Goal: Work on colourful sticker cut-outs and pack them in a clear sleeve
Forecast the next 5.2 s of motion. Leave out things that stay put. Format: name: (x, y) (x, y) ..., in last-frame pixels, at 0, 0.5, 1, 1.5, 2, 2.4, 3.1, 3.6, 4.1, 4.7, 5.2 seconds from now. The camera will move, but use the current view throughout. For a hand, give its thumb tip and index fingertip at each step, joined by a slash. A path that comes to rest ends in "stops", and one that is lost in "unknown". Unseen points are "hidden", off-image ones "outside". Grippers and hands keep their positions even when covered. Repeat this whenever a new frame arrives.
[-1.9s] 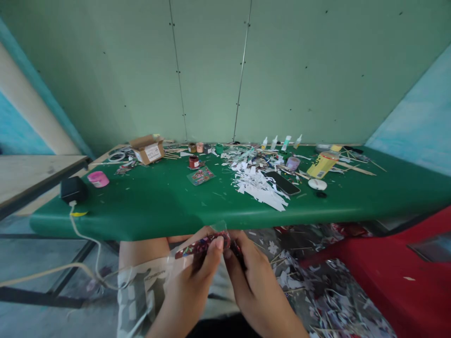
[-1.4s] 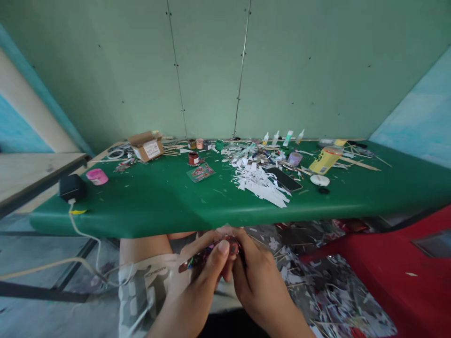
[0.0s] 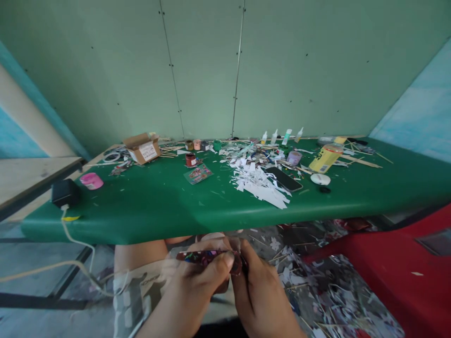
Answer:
colourful sticker cut-out in clear plastic: (209, 257) (214, 260) (219, 260) (218, 249) (218, 248) (223, 243) (225, 244) (230, 247) (222, 238) (231, 220) (234, 220)
small dark craft cutter with pink tip: (245, 264) (250, 267) (256, 268) (254, 265) (250, 268) (256, 265) (257, 263) (262, 263) (275, 264) (269, 249) (264, 245)
left hand: (231, 253)/(230, 267) (232, 259)/(234, 269) (238, 258)/(240, 268) (237, 257)/(236, 255) (233, 260)/(233, 269) (244, 254)/(243, 266) (249, 250)/(250, 264) (251, 254)/(255, 265) (246, 246)/(241, 264) (240, 230)/(242, 244) (240, 238)/(241, 238)
right hand: (238, 262)/(218, 248) (238, 263)/(219, 248) (240, 265)/(223, 251) (242, 258)/(226, 240) (236, 268)/(218, 235) (241, 265)/(226, 231) (246, 259)/(231, 232) (249, 258)/(235, 231) (261, 256)/(245, 243) (266, 251)/(255, 266) (258, 246)/(250, 268)

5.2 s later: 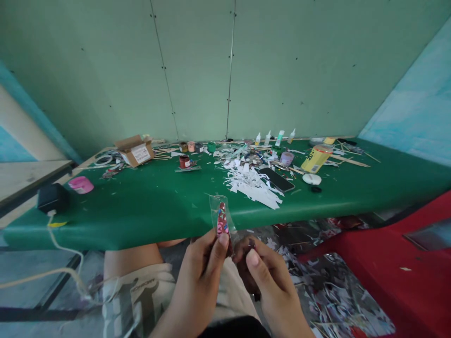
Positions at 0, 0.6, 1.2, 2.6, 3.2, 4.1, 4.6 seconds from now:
colourful sticker cut-out in clear plastic: (223, 223) (211, 236) (212, 240) (212, 246) (213, 241) (222, 254) (222, 248)
small dark craft cutter with pink tip: (252, 248) (238, 254) (240, 255) (238, 258) (239, 256) (248, 275) hidden
left hand: (228, 241)/(230, 241) (230, 241)/(225, 266) (239, 243)/(229, 265) (238, 252)/(236, 274) (214, 279)/(229, 264) (236, 270)/(233, 284) (243, 255)/(230, 280)
right hand: (246, 249)/(238, 272) (239, 257)/(232, 270) (237, 258)/(228, 235) (231, 260)/(225, 241) (234, 262)/(216, 236) (250, 275)/(229, 242) (246, 269)/(227, 241)

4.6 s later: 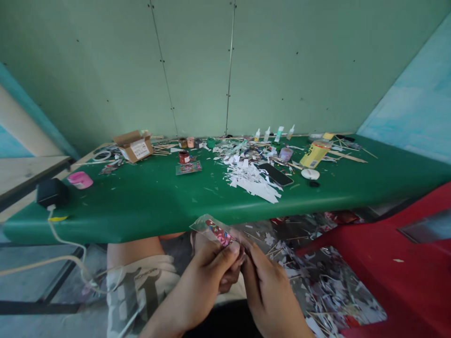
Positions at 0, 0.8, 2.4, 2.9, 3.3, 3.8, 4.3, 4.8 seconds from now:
colourful sticker cut-out in clear plastic: (222, 237) (220, 242) (196, 225) (230, 241) (192, 216) (228, 235) (218, 230) (218, 235)
small dark craft cutter with pink tip: hidden hidden (339, 247) (278, 258) (333, 241) (260, 245) (258, 238) (241, 250)
left hand: (243, 243)/(230, 267) (234, 245)/(224, 275) (210, 219)/(206, 242) (229, 225)/(230, 246) (203, 208)/(199, 232) (238, 234)/(236, 249) (226, 241)/(230, 259) (234, 251)/(238, 257)
right hand: (245, 256)/(227, 231) (249, 260)/(230, 233) (309, 236)/(301, 229) (256, 249)/(266, 278) (306, 231)/(321, 247) (246, 240)/(248, 265) (252, 242)/(236, 246) (242, 248)/(244, 282)

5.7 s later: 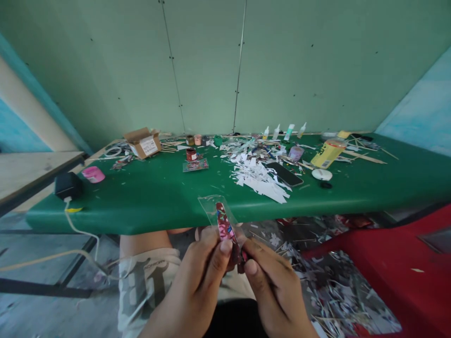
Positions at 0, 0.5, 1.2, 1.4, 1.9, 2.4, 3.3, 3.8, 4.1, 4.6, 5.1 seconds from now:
colourful sticker cut-out in clear plastic: (225, 232) (230, 232) (234, 229) (234, 230) (236, 234) (238, 236) (241, 244) (237, 239) (231, 232) (235, 237) (239, 239)
small dark craft cutter with pink tip: (245, 255) (249, 253) (251, 252) (252, 253) (250, 252) (249, 254) (267, 223) (254, 241) (243, 255) (242, 262) (245, 261)
left hand: (224, 256)/(231, 232) (231, 244)/(245, 256) (238, 235)/(243, 258) (237, 236)/(238, 264) (238, 238)/(238, 264) (235, 243)/(238, 267) (246, 251)/(237, 271) (233, 232)/(238, 256) (226, 223)/(227, 257) (229, 229)/(235, 256) (234, 230)/(237, 264)
right hand: (243, 261)/(229, 230) (248, 258)/(234, 231) (252, 258)/(236, 235) (252, 258)/(238, 232) (251, 257)/(235, 233) (253, 258)/(238, 231) (267, 224)/(256, 215) (245, 247)/(240, 260) (241, 263)/(231, 233) (241, 269)/(227, 239) (247, 264)/(236, 241)

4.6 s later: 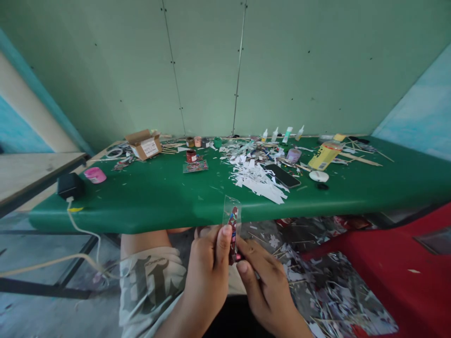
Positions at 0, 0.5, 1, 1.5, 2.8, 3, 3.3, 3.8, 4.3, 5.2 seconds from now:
small dark craft cutter with pink tip: (239, 256) (242, 256) (241, 261) (245, 252) (245, 253) (237, 257) (235, 255) (237, 260) (237, 258) (252, 250)
left hand: (227, 226)/(232, 252) (232, 227)/(234, 260) (230, 228)/(230, 267) (234, 230)/(232, 268) (227, 223)/(225, 259) (226, 225)/(228, 254) (225, 225)/(226, 255) (230, 230)/(228, 262) (231, 227)/(229, 260) (229, 230)/(229, 266)
right hand: (238, 263)/(225, 236) (244, 259)/(234, 237) (241, 266)/(228, 244) (246, 257)/(234, 239) (248, 260)/(233, 240) (238, 261)/(225, 240) (238, 258)/(225, 240) (238, 263)/(225, 242) (239, 261)/(229, 243) (251, 254)/(238, 235)

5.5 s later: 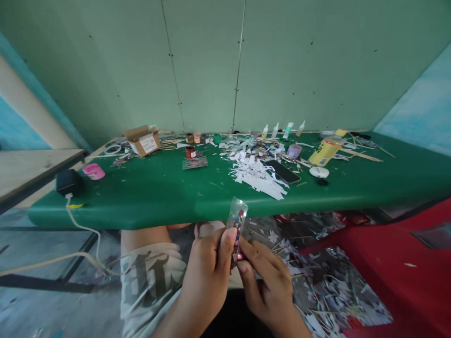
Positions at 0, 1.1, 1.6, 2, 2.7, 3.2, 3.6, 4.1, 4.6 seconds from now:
colourful sticker cut-out in clear plastic: (237, 237) (240, 243) (242, 242) (242, 244) (237, 241) (236, 242) (242, 244) stops
small dark craft cutter with pink tip: (240, 256) (248, 241) (252, 235) (252, 223) hidden hidden hidden (254, 243) (253, 245)
left hand: (231, 228)/(234, 257) (238, 228)/(233, 271) (242, 232)/(235, 273) (241, 231)/(234, 274) (238, 227)/(234, 264) (235, 228)/(230, 266) (246, 240)/(249, 248) (243, 228)/(240, 253) (244, 235)/(241, 260)
right hand: (243, 260)/(229, 239) (251, 244)/(239, 225) (252, 238)/(240, 221) (254, 224)/(243, 209) (253, 229)/(248, 254) (252, 230)/(241, 249) (249, 229)/(244, 234) (251, 247)/(238, 225) (251, 249)/(238, 222)

